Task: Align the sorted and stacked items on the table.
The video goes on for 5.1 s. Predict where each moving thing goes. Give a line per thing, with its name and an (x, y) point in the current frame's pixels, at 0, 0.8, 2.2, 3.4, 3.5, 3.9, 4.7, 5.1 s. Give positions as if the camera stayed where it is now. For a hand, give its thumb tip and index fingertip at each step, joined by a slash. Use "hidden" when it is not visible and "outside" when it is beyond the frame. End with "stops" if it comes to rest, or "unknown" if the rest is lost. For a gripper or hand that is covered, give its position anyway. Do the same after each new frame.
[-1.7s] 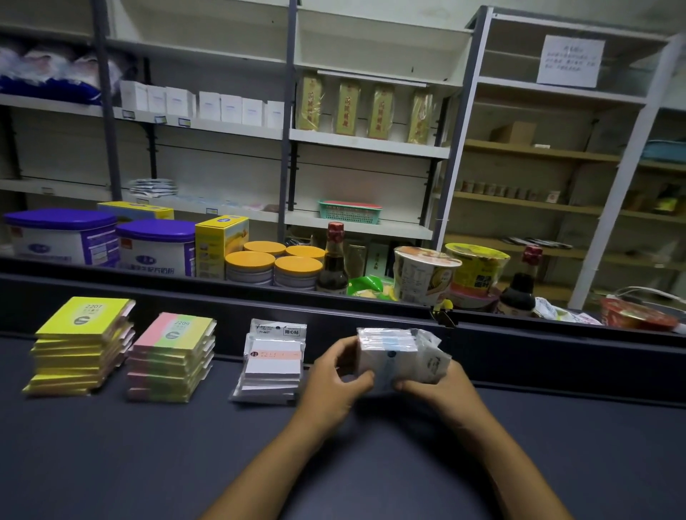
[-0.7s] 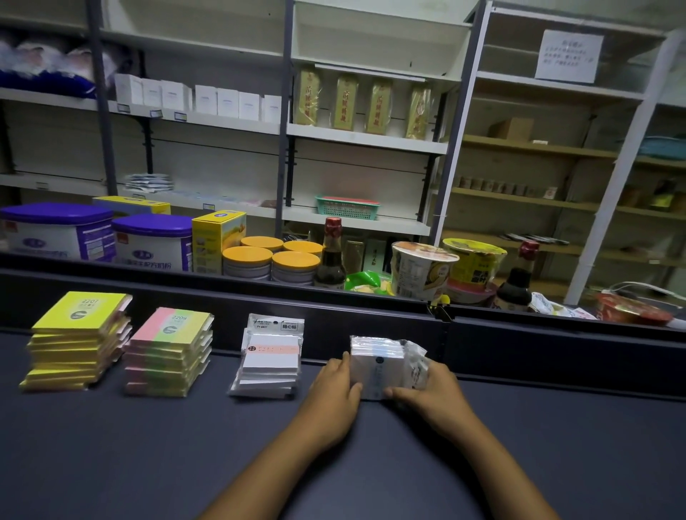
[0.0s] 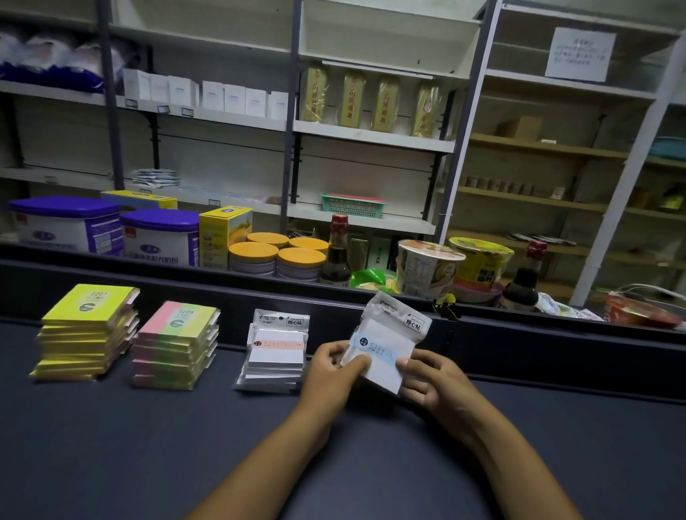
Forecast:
stack of white sticky-note packs with blue labels: (384, 345) (388, 373) stops
stack of white sticky-note packs with pink labels: (274, 353) (274, 353) (276, 350) (282, 346) (283, 347) (286, 344) (287, 324) (290, 348)
left hand: (365, 359)/(353, 345) (379, 370)/(356, 398) (260, 347)/(253, 337) (261, 361)/(271, 327) (258, 359)/(273, 325) (258, 356)/(270, 326) (266, 346)/(265, 312) (268, 356)/(267, 316)
right hand: (394, 363)/(394, 353) (405, 371)/(408, 389) (288, 340)/(303, 339) (283, 372)/(278, 341) (284, 370)/(278, 341) (286, 370)/(283, 343) (296, 350)/(308, 314) (296, 374)/(304, 341)

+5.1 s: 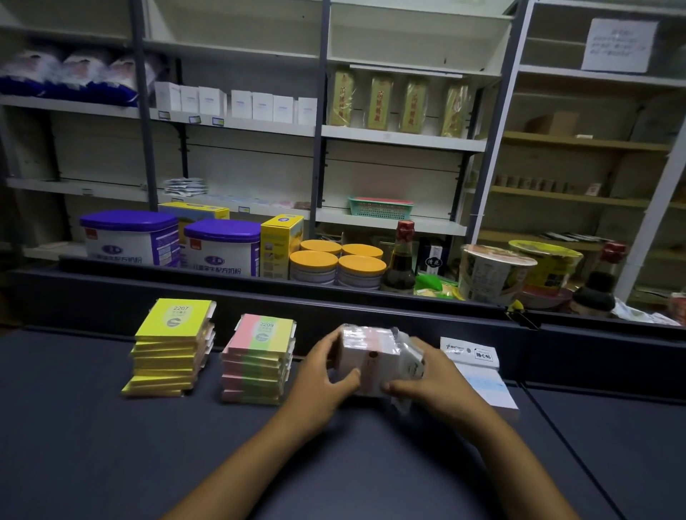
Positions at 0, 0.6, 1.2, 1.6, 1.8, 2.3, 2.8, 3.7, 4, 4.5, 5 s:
stack of white sticky-note packs with pink labels: (376, 361) (372, 367) (372, 339) (370, 329) (370, 346) (366, 366) stops
stack of pink, green and yellow sticky-note packs: (258, 359) (258, 359) (258, 359) (258, 359) (258, 359) (258, 359) (258, 359) (261, 357) (269, 346) (264, 360) (267, 356)
left hand: (355, 370)/(349, 329) (353, 373)/(343, 336) (349, 351)/(350, 341) (355, 351)/(348, 341) (349, 355)/(348, 354) (355, 362)/(341, 388) (334, 361)/(317, 389) (244, 335)/(242, 357) (256, 359)/(227, 321) (258, 380)/(246, 326) (262, 380)/(250, 323)
right hand: (386, 389)/(387, 353) (385, 392)/(380, 354) (382, 356)/(387, 333) (380, 353)/(378, 347) (384, 358)/(378, 364) (385, 367)/(382, 387) (392, 343)/(408, 339) (269, 329)/(284, 361) (269, 357)/(294, 338) (255, 396)/(270, 338) (258, 390)/(272, 330)

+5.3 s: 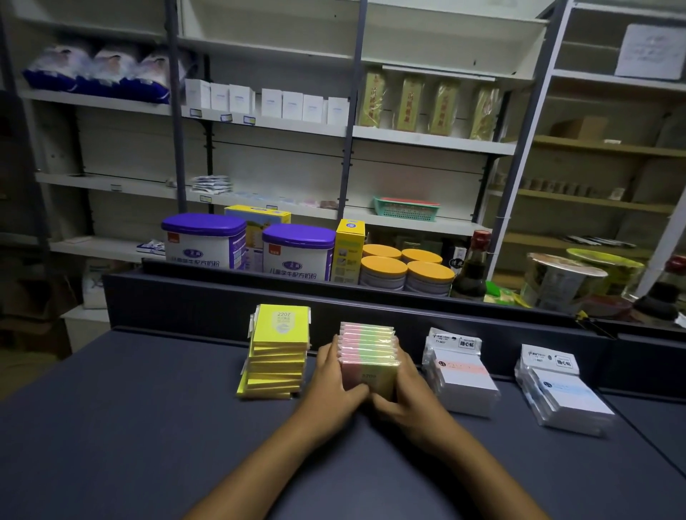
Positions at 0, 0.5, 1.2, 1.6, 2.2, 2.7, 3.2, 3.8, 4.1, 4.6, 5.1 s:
stack of pink, green and yellow sticky-note packs: (369, 361) (370, 363) (386, 336) (378, 339) (374, 366) (376, 357) (380, 353) (388, 335) (380, 350) (372, 358) (371, 357)
left hand: (364, 385)/(346, 335) (367, 385)/(342, 335) (384, 367)/(343, 300) (387, 373)/(354, 313) (373, 384)/(342, 331) (361, 377)/(351, 328) (375, 372)/(362, 326) (380, 342)/(365, 341) (360, 345)/(371, 360) (357, 344)/(360, 370) (359, 349)/(349, 392)
right hand: (368, 393)/(374, 337) (371, 396)/(380, 339) (383, 380)/(396, 323) (381, 381)/(402, 306) (359, 401)/(371, 343) (358, 393)/(372, 334) (369, 378)/(384, 322) (391, 341)/(390, 338) (385, 343)/(378, 364) (383, 338)/(388, 374) (387, 335)/(398, 340)

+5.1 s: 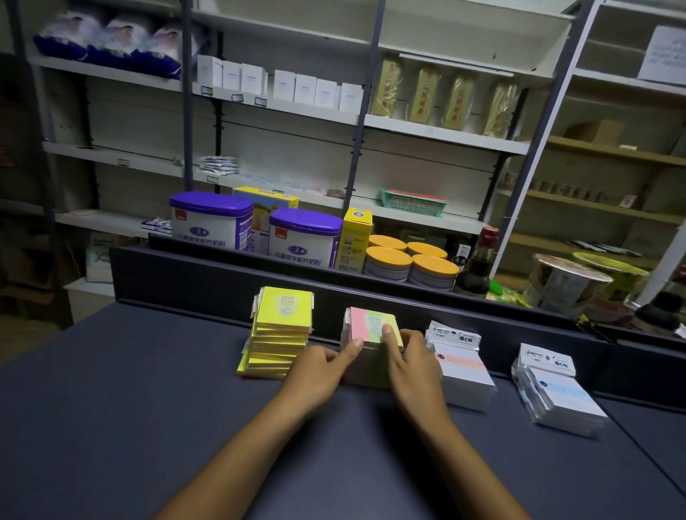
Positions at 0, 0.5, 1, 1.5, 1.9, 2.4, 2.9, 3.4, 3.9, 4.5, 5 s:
stack of yellow sticky-note packs: (278, 332) (278, 332) (271, 328) (269, 332) (266, 333) (263, 333) (260, 331) (260, 326) (268, 314) (260, 320) (263, 332)
left hand: (361, 336)/(347, 378) (233, 305)/(232, 308) (266, 308)/(260, 327) (241, 352)/(254, 291) (263, 342)/(267, 307) (266, 341)/(276, 312) (260, 338)/(273, 311) (257, 332)/(274, 310) (255, 335)/(260, 289) (247, 345)/(258, 287) (254, 355)/(252, 290)
right hand: (389, 325)/(399, 331) (304, 320)/(318, 293) (279, 300)/(302, 318) (259, 363)/(294, 300) (256, 359)/(294, 304) (258, 351)/(272, 305) (253, 346)/(263, 306) (249, 341)/(262, 304) (248, 334)/(291, 301) (250, 355)/(281, 292) (255, 364)/(281, 302)

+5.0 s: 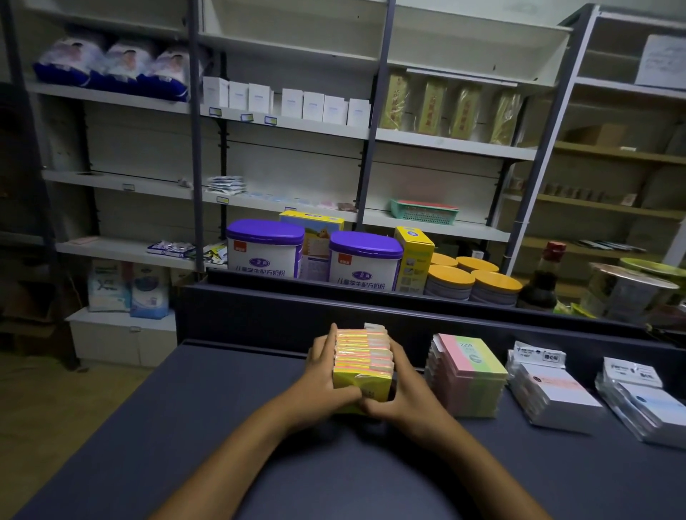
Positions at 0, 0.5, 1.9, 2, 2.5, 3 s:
stack of yellow sticky-note packs: (362, 369) (361, 371) (354, 354) (353, 354) stops
left hand: (365, 396)/(334, 322) (360, 399)/(338, 328) (350, 341)/(337, 375) (347, 340)/(336, 373) (344, 338)/(337, 370) (341, 338)/(335, 370)
right hand: (361, 404)/(373, 335) (360, 406)/(372, 340) (371, 336)/(360, 367) (370, 336)/(361, 370) (370, 336)/(364, 382) (366, 336)/(371, 381)

